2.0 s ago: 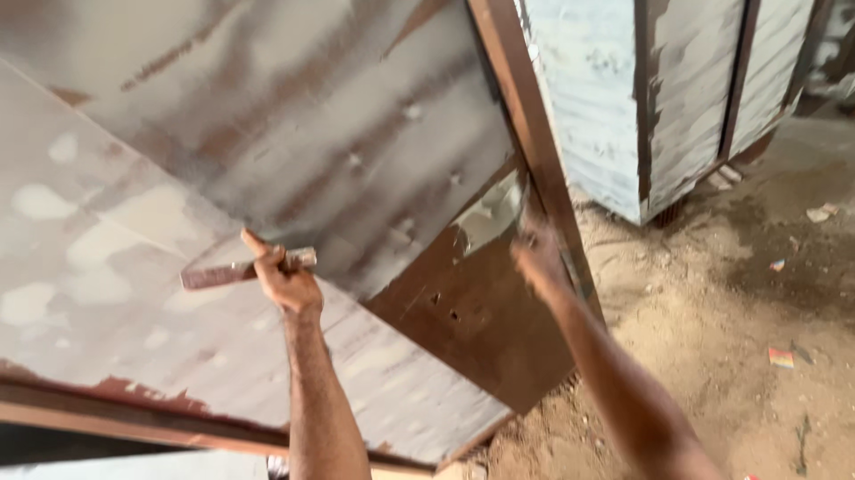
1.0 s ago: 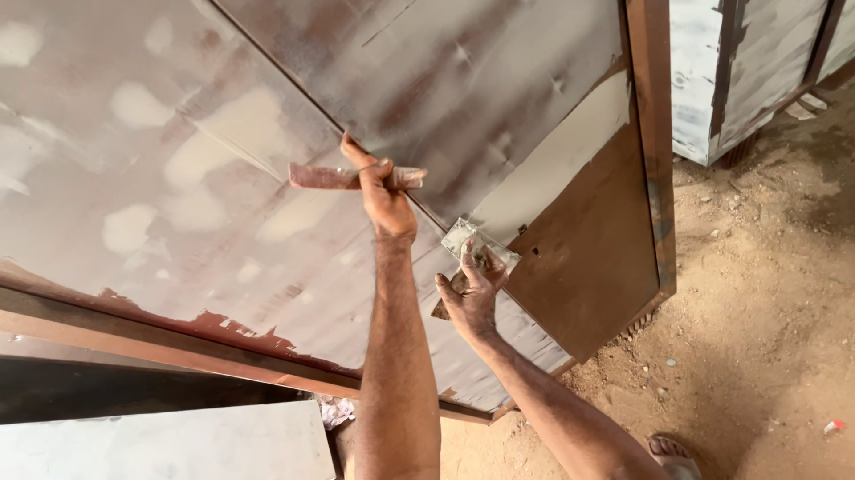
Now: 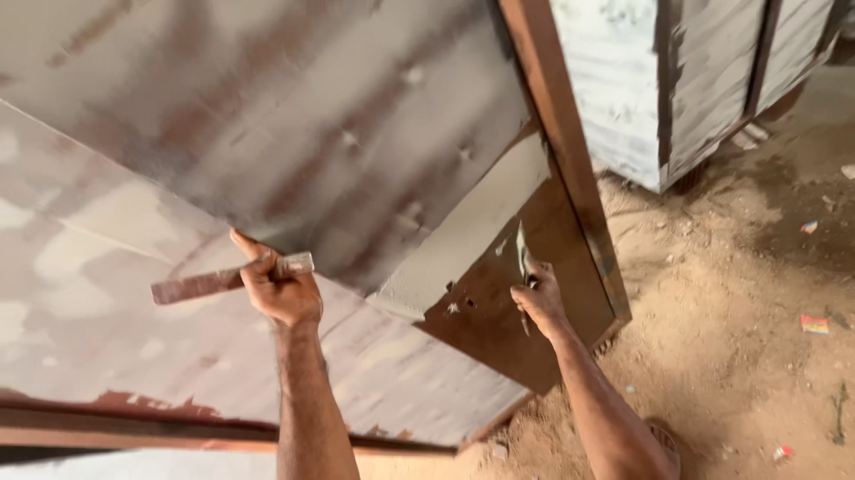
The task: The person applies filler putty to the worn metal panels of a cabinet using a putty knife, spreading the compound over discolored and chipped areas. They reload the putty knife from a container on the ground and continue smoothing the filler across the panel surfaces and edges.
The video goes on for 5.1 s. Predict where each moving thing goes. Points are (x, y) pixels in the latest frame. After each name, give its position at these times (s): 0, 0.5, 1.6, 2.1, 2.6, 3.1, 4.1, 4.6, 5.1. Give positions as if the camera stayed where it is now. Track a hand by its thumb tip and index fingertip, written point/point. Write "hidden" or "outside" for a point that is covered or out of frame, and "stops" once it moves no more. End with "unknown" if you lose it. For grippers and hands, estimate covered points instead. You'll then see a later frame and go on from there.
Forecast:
wide putty knife: (522, 264) (541, 161) (522, 316) (557, 211) (473, 298) (562, 234) (478, 313) (457, 346) (445, 363)
narrow rusty scraper: (232, 279) (244, 270) (284, 263) (316, 309) (315, 301) (309, 307) (334, 288) (341, 280) (340, 279)
brown metal cabinet door with keyhole: (407, 180) (410, 178) (427, 192) (424, 200) (425, 200) (423, 201) (429, 203) (440, 198) (436, 205)
left hand: (264, 258)/(241, 223) (271, 252)/(248, 217) (310, 246)/(292, 209) (344, 290)/(333, 256) (342, 288)/(333, 258) (339, 288)/(330, 256) (355, 271)/(337, 236) (360, 266)/(342, 233) (362, 265)/(343, 233)
right hand: (518, 285)/(527, 251) (533, 199)/(541, 166) (510, 331)/(513, 307) (542, 235)/(551, 213) (449, 318)/(465, 292) (551, 257)/(565, 225) (477, 346)/(479, 315) (447, 358)/(444, 327) (441, 374)/(435, 343)

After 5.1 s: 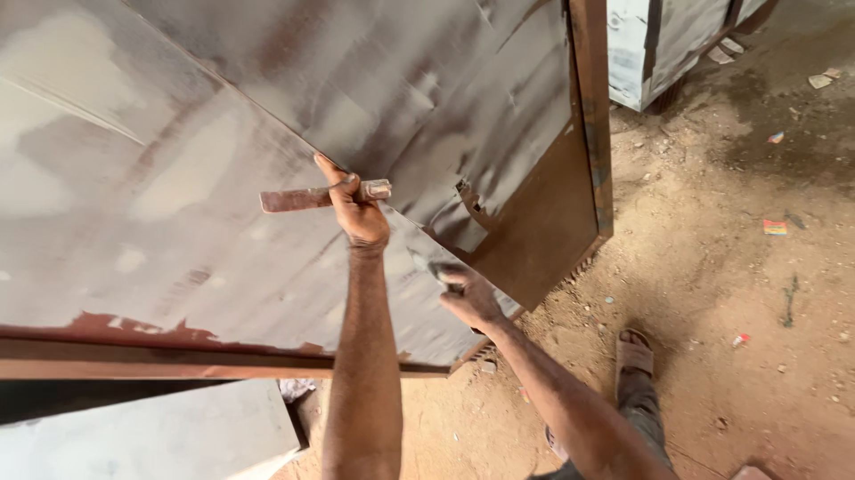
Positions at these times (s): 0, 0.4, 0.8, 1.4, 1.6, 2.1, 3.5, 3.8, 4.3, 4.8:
wide putty knife: (444, 277) (561, 217) (564, 154) (471, 256) (456, 264) (504, 311) (458, 286) (526, 324) (611, 298) (669, 282)
narrow rusty scraper: (326, 196) (345, 233) (341, 265) (347, 262) (348, 256) (345, 254) (343, 254) (363, 247) (371, 244) (464, 312)
brown metal cabinet door with keyhole: (427, 107) (417, 106) (401, 122) (418, 132) (418, 133) (421, 130) (418, 129) (427, 123) (425, 128) (422, 145)
left hand: (349, 177)/(323, 145) (357, 213)/(350, 194) (357, 242)/(363, 251) (364, 243)/(371, 248) (367, 240)/(373, 242) (364, 238)/(366, 230) (363, 236)/(366, 225) (377, 226)/(368, 196) (381, 220)/(362, 189) (449, 308)/(421, 291)
right hand: (441, 289)/(432, 259) (550, 224)/(560, 191) (553, 169)/(557, 149) (454, 254)/(466, 245) (429, 272)/(452, 255) (484, 296)/(500, 269) (453, 301)/(449, 266) (524, 329)/(517, 303) (621, 320)/(599, 281) (682, 300)/(653, 273)

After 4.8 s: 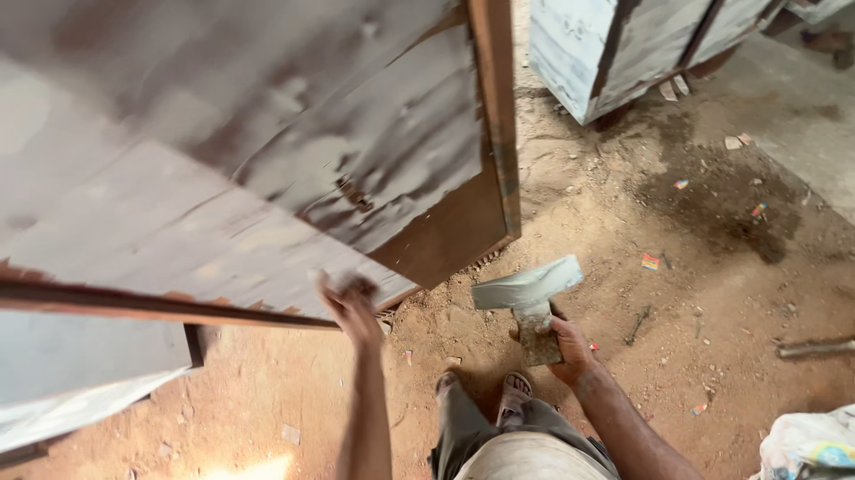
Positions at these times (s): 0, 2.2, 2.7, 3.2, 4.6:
wide putty knife: (530, 299) hidden hidden hidden outside
right hand: (534, 317)/(522, 287) outside outside outside outside

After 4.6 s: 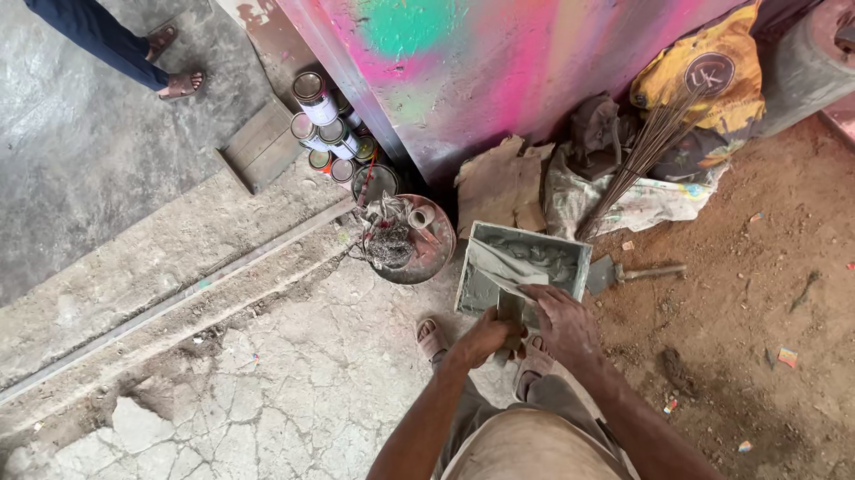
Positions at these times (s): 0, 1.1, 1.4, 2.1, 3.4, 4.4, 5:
wide putty knife: (508, 280) (500, 308) (528, 305) (545, 276) (549, 280) (541, 285) (543, 274)
flat rectangular metal scraper plate: (518, 285) (578, 273) (579, 286) (581, 294) (547, 280) (589, 309) (588, 314)
left hand: (525, 325)/(527, 325) (512, 349)/(512, 351) (541, 348)/(544, 352) (557, 323)/(560, 327) (551, 319)/(561, 316) (551, 320)/(552, 317) (542, 306)/(517, 271)
right hand: (535, 301)/(523, 285) (577, 265)/(593, 260) (581, 278)/(583, 280) (598, 308)/(584, 299) (562, 312)/(558, 290) (603, 315)/(601, 307) (601, 346)/(588, 324)

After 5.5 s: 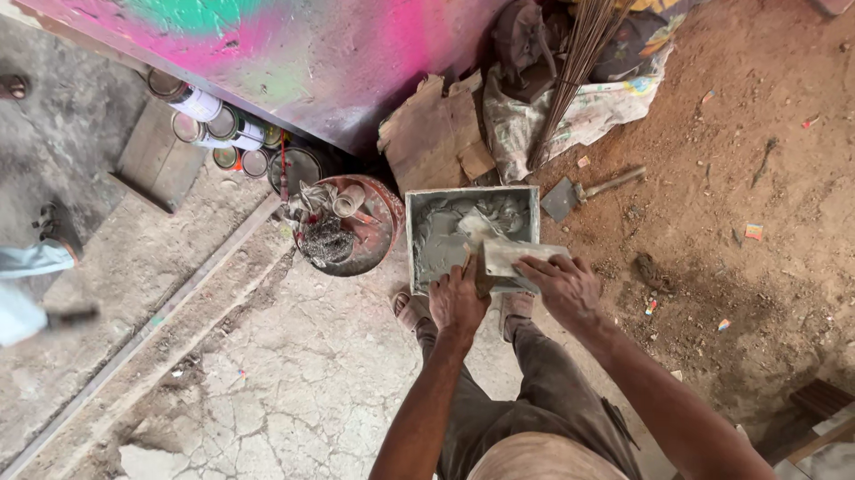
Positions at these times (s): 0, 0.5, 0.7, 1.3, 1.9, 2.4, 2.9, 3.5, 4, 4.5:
wide putty knife: (477, 237) (483, 303) (455, 298) (526, 270) (473, 284) (471, 298) (482, 303) (744, 322) outside outside
narrow rusty scraper: hidden hidden hidden hidden (423, 324) (424, 323) hidden hidden (794, 165) outside
flat rectangular metal scraper plate: (524, 260) (515, 210) (517, 207) (527, 208) (527, 208) (527, 208) (527, 208) (527, 208) hidden hidden
left hand: (487, 299)/(473, 254) (474, 332)/(466, 306) (465, 325)/(465, 325) (487, 330)/(487, 329) (446, 337)/(436, 317) (452, 330)/(447, 326) (424, 345)/(415, 322) (648, 337)/(656, 338) (821, 165)/(808, 166) outside
right hand: (545, 280)/(518, 263) (525, 207)/(517, 188) (537, 215)/(545, 197) (512, 293)/(509, 283) (462, 300)/(459, 286) (462, 311)/(462, 305) (477, 277)/(479, 271) (759, 363)/(752, 325) outside outside

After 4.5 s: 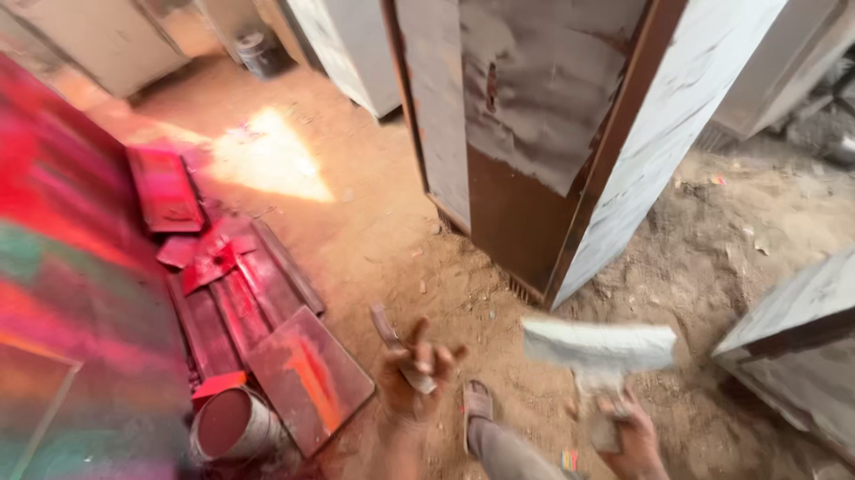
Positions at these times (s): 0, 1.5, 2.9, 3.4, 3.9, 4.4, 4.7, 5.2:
wide putty knife: (597, 360) (574, 216) (521, 172) (505, 209) (615, 224) (575, 200) (519, 175) (488, 192)
narrow rusty scraper: (399, 349) (476, 174) (474, 187) (467, 183) (469, 162) (476, 158) (475, 149) (473, 142)
brown metal cabinet door with keyhole: (541, 93) (621, 137) (634, 171) (623, 160) (618, 147) (624, 155) (627, 166) (622, 164)
left hand: (401, 353)/(422, 325) (486, 172)/(505, 159) (476, 171)/(504, 191) (466, 165)/(501, 192) (470, 168)/(505, 154) (475, 162)/(511, 151) (475, 154)/(509, 154) (477, 142)/(502, 152)
right hand: (606, 399)/(597, 359) (548, 228)/(553, 204) (496, 165)/(533, 170) (490, 209)/(498, 207) (593, 224)/(632, 218) (558, 202)/(584, 197) (501, 186)/(525, 177) (477, 209)/(499, 198)

